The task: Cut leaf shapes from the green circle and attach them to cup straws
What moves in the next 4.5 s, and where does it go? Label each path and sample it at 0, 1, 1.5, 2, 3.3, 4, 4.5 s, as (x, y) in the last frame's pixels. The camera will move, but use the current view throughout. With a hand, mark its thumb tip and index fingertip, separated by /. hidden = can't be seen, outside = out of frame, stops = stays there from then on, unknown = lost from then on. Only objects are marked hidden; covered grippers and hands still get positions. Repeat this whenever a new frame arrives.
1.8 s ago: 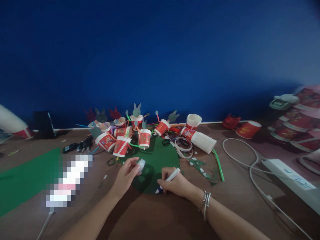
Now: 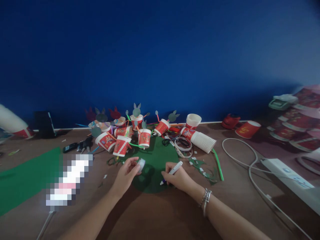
small tape roll: (141, 165) (140, 165) (140, 165) (141, 165) (131, 159) stops
left hand: (140, 165)/(139, 160) (140, 164)/(139, 160) (141, 165)/(139, 160) (140, 165)/(139, 160) (127, 156)/(131, 154) stops
right hand: (162, 174)/(168, 177) (162, 175)/(168, 177) (162, 177)/(168, 179) (162, 177)/(168, 178) (164, 167)/(170, 171) (163, 170)/(167, 174) (163, 170)/(167, 174)

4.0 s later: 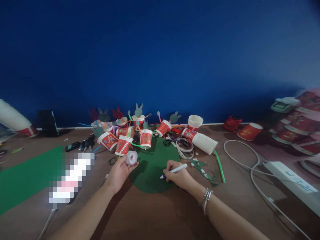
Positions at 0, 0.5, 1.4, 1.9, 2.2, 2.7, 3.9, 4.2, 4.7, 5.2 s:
white marker with purple band: (174, 171) (174, 171) (171, 157) (168, 172) stops
left hand: (128, 156)/(132, 154) (129, 156)/(132, 154) (132, 159)/(136, 158) stops
right hand: (164, 171)/(168, 175) (165, 171)/(168, 175) (161, 154)/(160, 158) (158, 172)/(163, 174) (158, 174)/(163, 176) (158, 174)/(162, 176) (158, 176)/(163, 178) (158, 174)/(163, 176) stops

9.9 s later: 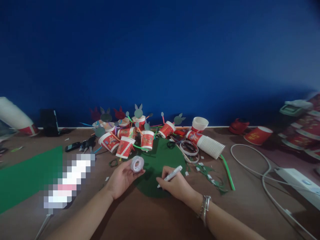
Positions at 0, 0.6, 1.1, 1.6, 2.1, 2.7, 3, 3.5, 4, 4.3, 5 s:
white marker with purple band: (170, 177) (172, 174) (171, 175) (171, 176) (170, 176) (174, 174) (173, 175) (172, 175) (171, 176) (175, 171) (166, 178)
right hand: (158, 180)/(165, 182) (162, 177)/(167, 180) (160, 177)/(166, 181) (161, 179)/(168, 182) (156, 176)/(162, 178) (164, 175)/(171, 178) (163, 177)/(170, 180) (163, 177)/(169, 181) (162, 178)/(169, 181) (162, 170)/(169, 175) (153, 181)/(160, 184)

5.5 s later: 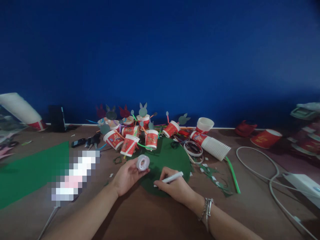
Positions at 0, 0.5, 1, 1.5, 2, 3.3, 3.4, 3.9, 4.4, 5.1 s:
white marker with purple band: (169, 179) (171, 177) (170, 177) (171, 178) (171, 177) (170, 178) (170, 178) (170, 178) (169, 178) (180, 166)
right hand: (156, 182)/(162, 185) (158, 178)/(164, 181) (157, 178)/(164, 183) (159, 178)/(165, 182) (159, 178)/(165, 181) (158, 179)/(164, 183) (158, 179)/(164, 183) (157, 179)/(164, 183) (157, 179)/(163, 183) (167, 163)/(173, 169)

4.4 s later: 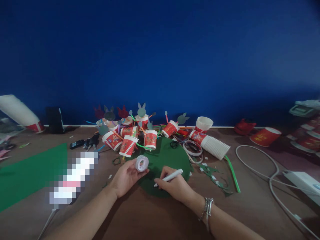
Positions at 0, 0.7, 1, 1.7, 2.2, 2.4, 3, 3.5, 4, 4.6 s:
white marker with purple band: (169, 178) (179, 166) (182, 162) (169, 161) (169, 170) (169, 178) (176, 168) (169, 180) stops
small tape roll: (142, 163) (137, 161) stops
left hand: (138, 159)/(144, 159) (132, 156)/(140, 156) (133, 157)/(138, 156) (132, 155)/(136, 155) (132, 156)/(138, 155) stops
right hand: (156, 180)/(162, 184) (167, 163)/(172, 169) (171, 158)/(175, 166) (158, 159)/(163, 165) (157, 173)/(164, 176) (159, 183)/(166, 184) (164, 163)/(170, 171) (158, 179)/(162, 182) stops

